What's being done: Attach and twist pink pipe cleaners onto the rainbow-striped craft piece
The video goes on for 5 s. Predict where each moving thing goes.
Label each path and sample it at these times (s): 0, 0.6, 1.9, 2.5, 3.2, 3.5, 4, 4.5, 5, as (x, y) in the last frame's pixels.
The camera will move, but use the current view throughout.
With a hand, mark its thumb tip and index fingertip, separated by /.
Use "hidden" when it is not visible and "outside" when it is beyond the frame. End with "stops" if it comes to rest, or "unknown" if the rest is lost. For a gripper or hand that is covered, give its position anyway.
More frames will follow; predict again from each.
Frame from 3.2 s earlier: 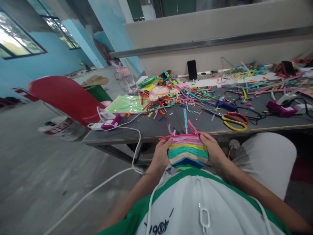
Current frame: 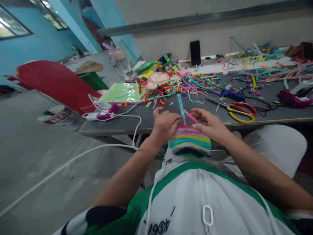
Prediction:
rainbow-striped pipe cleaner fan: (190, 141) (221, 126) (192, 110) (194, 112) (193, 112) (193, 112) (193, 113) (192, 115) (181, 106)
left hand: (179, 120)/(182, 121) (171, 111)/(174, 110) (196, 141)/(196, 143) (191, 135)/(190, 135) (191, 136)/(190, 135) (191, 137)/(190, 136) (190, 137)/(189, 137) (185, 130)/(187, 134) (188, 123)/(186, 123)
right hand: (191, 126)/(191, 114) (216, 117)/(211, 113) (193, 136)/(192, 135) (192, 137)/(193, 139) (193, 137)/(193, 140) (193, 137)/(194, 141) (192, 137)/(193, 141) (191, 141)/(193, 143) (200, 138)/(198, 132)

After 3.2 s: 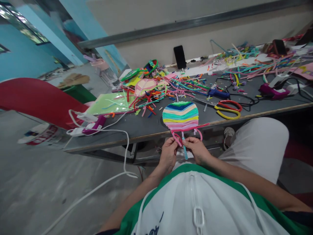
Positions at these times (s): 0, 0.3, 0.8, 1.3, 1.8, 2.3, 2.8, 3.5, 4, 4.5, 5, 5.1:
rainbow-striped pipe cleaner fan: (180, 116) (180, 116) (180, 116) (180, 118) (166, 111) (174, 98) (176, 102) (169, 103) (170, 104) (171, 105) stops
left hand: (180, 140)/(180, 139) (180, 140)/(180, 140) (180, 141)/(179, 140) (174, 134)/(177, 138) (174, 128)/(174, 127) (181, 120)/(181, 116) (180, 124)/(179, 124) (176, 123)/(175, 122) (177, 124)/(176, 124) (178, 126)/(179, 129) (179, 127)/(180, 132) (179, 127)/(181, 132)
right hand: (182, 141)/(184, 143) (182, 140)/(184, 144) (181, 141)/(183, 144) (181, 145)/(184, 146) (189, 140)/(187, 135) (194, 120)/(193, 120) (194, 126)/(193, 124) (186, 135)/(187, 133) stops

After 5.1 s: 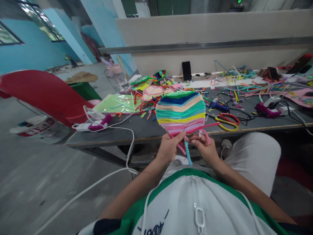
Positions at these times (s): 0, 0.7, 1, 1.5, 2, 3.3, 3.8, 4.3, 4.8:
rainbow-striped pipe cleaner fan: (181, 112) (175, 111) (178, 112) (181, 115) (207, 114) (203, 117) (201, 118) stops
left hand: (186, 132)/(186, 137) (182, 130)/(181, 132) (183, 131)/(183, 134) (184, 133)/(184, 137) (182, 129)/(189, 131) (184, 138)/(183, 137) (184, 141)/(184, 139) (183, 143)/(183, 141) (184, 143)/(183, 142)
right hand: (191, 141)/(191, 141) (195, 135)/(193, 135) (194, 137)/(193, 137) (210, 125)/(202, 126) (218, 119)/(215, 113) (213, 123)/(209, 117) (210, 124)/(207, 117) (209, 126)/(206, 118) (207, 127)/(205, 119)

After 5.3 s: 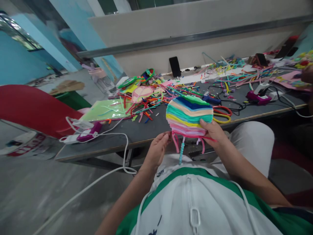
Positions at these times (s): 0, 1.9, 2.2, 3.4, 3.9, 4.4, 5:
rainbow-striped pipe cleaner fan: (189, 117) (171, 126) (171, 127) (173, 125) (173, 125) stops
left hand: (170, 137)/(172, 134) (171, 144)/(172, 142) (171, 150)/(171, 147) (168, 139)/(168, 146) (169, 140)/(167, 147) (164, 137)/(166, 144) (166, 142)/(167, 145)
right hand: (200, 121)/(197, 114) (183, 146)/(182, 142) (183, 146)/(183, 142) (188, 138)/(186, 136) (187, 137)/(188, 140) (186, 137)/(185, 138) (185, 138)/(184, 139)

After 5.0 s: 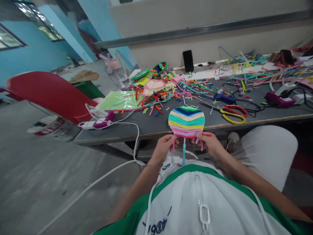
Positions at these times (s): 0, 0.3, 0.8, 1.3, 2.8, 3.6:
left hand: (176, 137)/(177, 140) (177, 136)/(177, 138) (178, 133)/(177, 137) (178, 135)/(178, 138) (171, 132)/(176, 136) (177, 137)/(177, 139)
right hand: (196, 135)/(194, 136) (196, 135)/(195, 136) (201, 130)/(199, 135) (200, 131)/(200, 137) (197, 141)/(197, 143) (197, 140)/(198, 143)

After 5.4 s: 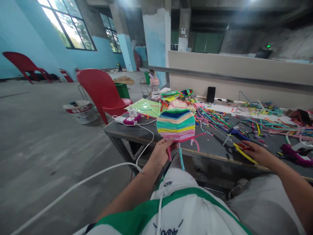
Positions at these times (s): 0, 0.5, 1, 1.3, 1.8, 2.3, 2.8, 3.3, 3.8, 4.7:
rainbow-striped pipe cleaner fan: (176, 125) (176, 123) (180, 127) (178, 127) (177, 128) (175, 128) (178, 130) (181, 131) (180, 127) (190, 130)
red and yellow scissors: (239, 146) (246, 168) (232, 161) (227, 170) (216, 171) (213, 172) (215, 171) (218, 172) (220, 162) (222, 141)
left hand: (174, 138)/(174, 138) (175, 139)/(175, 138) (178, 144)/(177, 144) (177, 143)/(179, 143) (178, 145)/(181, 145) (178, 144)/(180, 143) (183, 147)/(182, 146) (184, 147)/(183, 146) (181, 143)/(181, 142) (188, 146)/(187, 145)
right hand: (245, 150)/(240, 143) (242, 168)/(230, 153) (222, 161)/(222, 148) (217, 168)/(218, 159) (210, 168)/(211, 159) (209, 170)/(209, 161) (208, 171)/(207, 168) (211, 173)/(210, 172) (215, 157)/(214, 157) (209, 147)/(208, 148)

